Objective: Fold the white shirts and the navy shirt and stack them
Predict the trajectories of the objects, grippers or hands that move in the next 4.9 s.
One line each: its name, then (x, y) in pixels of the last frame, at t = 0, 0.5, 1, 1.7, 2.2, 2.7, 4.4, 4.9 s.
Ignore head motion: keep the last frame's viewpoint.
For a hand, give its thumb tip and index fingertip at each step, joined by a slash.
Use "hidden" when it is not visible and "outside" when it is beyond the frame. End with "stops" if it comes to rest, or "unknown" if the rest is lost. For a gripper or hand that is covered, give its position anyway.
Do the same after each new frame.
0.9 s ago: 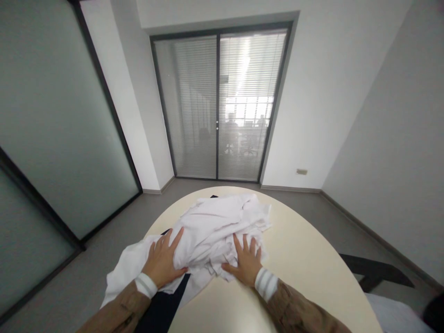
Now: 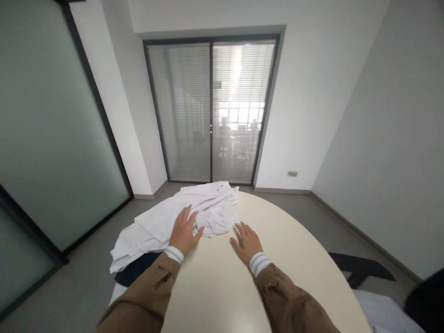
white button-up shirt: (207, 211) (208, 213) (208, 213) (208, 213) (208, 214) (209, 245) (233, 264) (219, 279)
left hand: (201, 229)/(197, 214) (227, 258)/(230, 245) (228, 258)/(231, 245) (206, 236)/(207, 223) (199, 233)/(202, 220) (246, 281)/(249, 263) (230, 272)/(234, 257) unknown
right hand: (233, 238)/(237, 225) (258, 254)/(257, 239) (254, 255)/(255, 238) (254, 255)/(255, 239) (254, 255)/(256, 239) (253, 259)/(252, 236) (258, 261)/(255, 247) (261, 266)/(257, 262)

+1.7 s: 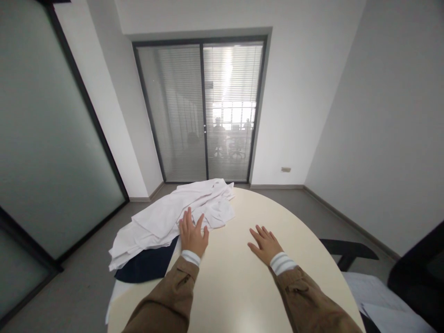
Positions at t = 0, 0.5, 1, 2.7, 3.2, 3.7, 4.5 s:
white button-up shirt: (205, 206) (204, 208) (206, 235) (229, 251) (217, 267) (235, 258) (225, 253)
left hand: (204, 228)/(204, 216) (196, 226)/(198, 214) (241, 264)/(244, 249) (227, 258)/(231, 245) unknown
right hand: (250, 244)/(251, 230) (249, 244)/(251, 230) (249, 248)/(248, 227) (254, 249)/(250, 237) (256, 252)/(252, 249) (269, 228)/(263, 215) (259, 232)/(265, 231)

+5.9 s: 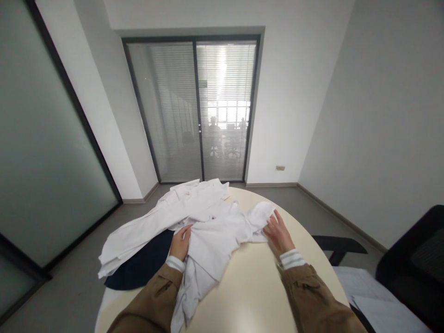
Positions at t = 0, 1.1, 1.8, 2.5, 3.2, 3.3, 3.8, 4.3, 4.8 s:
white button-up shirt: (216, 240) (222, 236) (223, 231) (224, 237) (231, 238) (232, 242) (240, 270) (245, 269) (241, 265)
left hand: (191, 228)/(192, 226) (208, 233)/(208, 247) (199, 242)/(196, 243) (205, 264)/(213, 243) (204, 249)/(209, 245) (197, 244)/(203, 239) (203, 283)/(207, 279) (196, 250)/(193, 237) (195, 223)/(185, 210)
right hand: (269, 221)/(273, 210) (242, 245)/(232, 235) (240, 254)/(239, 233) (250, 240)/(243, 238) (252, 225)/(249, 221) (257, 227)/(252, 222) (264, 254)/(265, 255) (268, 281)/(255, 240) (252, 269)/(252, 235)

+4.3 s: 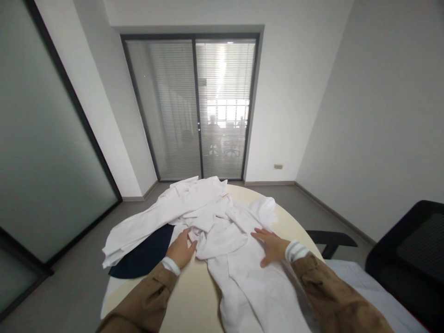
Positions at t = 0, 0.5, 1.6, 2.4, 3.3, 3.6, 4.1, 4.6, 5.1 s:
white button-up shirt: (241, 259) (238, 255) (236, 255) (232, 257) (238, 254) (236, 253) (239, 253) (231, 255) (225, 260)
left hand: (195, 242)/(193, 230) (194, 217)/(185, 205) (189, 219)/(189, 214) (182, 224)/(182, 229) (198, 231)/(199, 229) (195, 240)/(189, 242) (199, 256)/(201, 227) (190, 227)/(187, 223) (199, 225)/(198, 218)
right hand: (262, 269)/(251, 233) (247, 259)/(248, 228) (248, 257)/(249, 228) (252, 255)/(251, 228) (258, 246)/(257, 225) (260, 240)/(261, 225) (228, 304)/(223, 282) (227, 296)/(218, 272) (225, 253)/(222, 244)

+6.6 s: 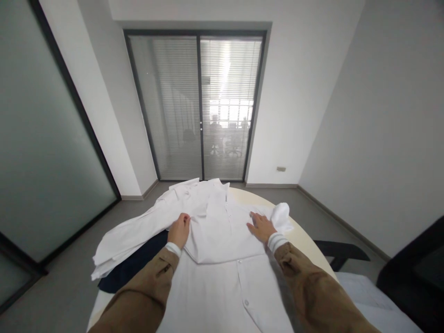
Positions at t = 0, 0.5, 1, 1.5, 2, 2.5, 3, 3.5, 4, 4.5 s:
white button-up shirt: (223, 259) (233, 263) (227, 261) (211, 257) (210, 257) (223, 259) (230, 269) (230, 270) (228, 269) (234, 265)
left hand: (189, 218)/(190, 219) (199, 227)/(193, 214) (187, 224)/(191, 220) (182, 234)/(184, 234) (183, 231)/(183, 231) (180, 231)/(182, 234) (181, 232)/(182, 234) (182, 231)/(182, 234) (192, 228)/(189, 221) (194, 216)/(193, 204)
right hand: (249, 224)/(251, 214) (293, 226)/(295, 225) (253, 211)/(252, 211) (201, 201)/(202, 205) (211, 202)/(207, 197) (256, 230)/(253, 217) (287, 245)/(279, 245) (275, 272)/(281, 276) (269, 262)/(264, 241) (285, 241)/(284, 239)

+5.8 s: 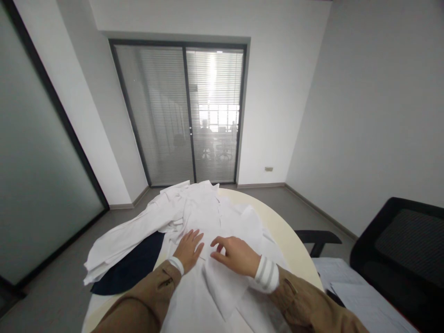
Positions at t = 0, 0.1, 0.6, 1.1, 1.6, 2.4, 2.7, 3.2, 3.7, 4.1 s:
white button-up shirt: (219, 264) (219, 264) (223, 264) (221, 263) (227, 259) (221, 247) (221, 247) (224, 251) stops
left hand: (202, 244)/(203, 235) (201, 242)/(204, 238) (216, 267)/(218, 253) (197, 269)/(199, 257) (222, 262)/(224, 244) (225, 274)/(233, 252) (227, 272)/(234, 250) (233, 289)/(241, 258) (193, 216)/(189, 208) (193, 205)/(192, 200)
right hand: (214, 254)/(211, 247) (222, 246)/(219, 243) (263, 229)/(259, 224) (267, 231)/(263, 229) (269, 235)/(270, 235) (251, 206)/(252, 209) (252, 206)/(255, 209) (261, 220)/(265, 225) (256, 217)/(257, 216) (261, 215)/(259, 210)

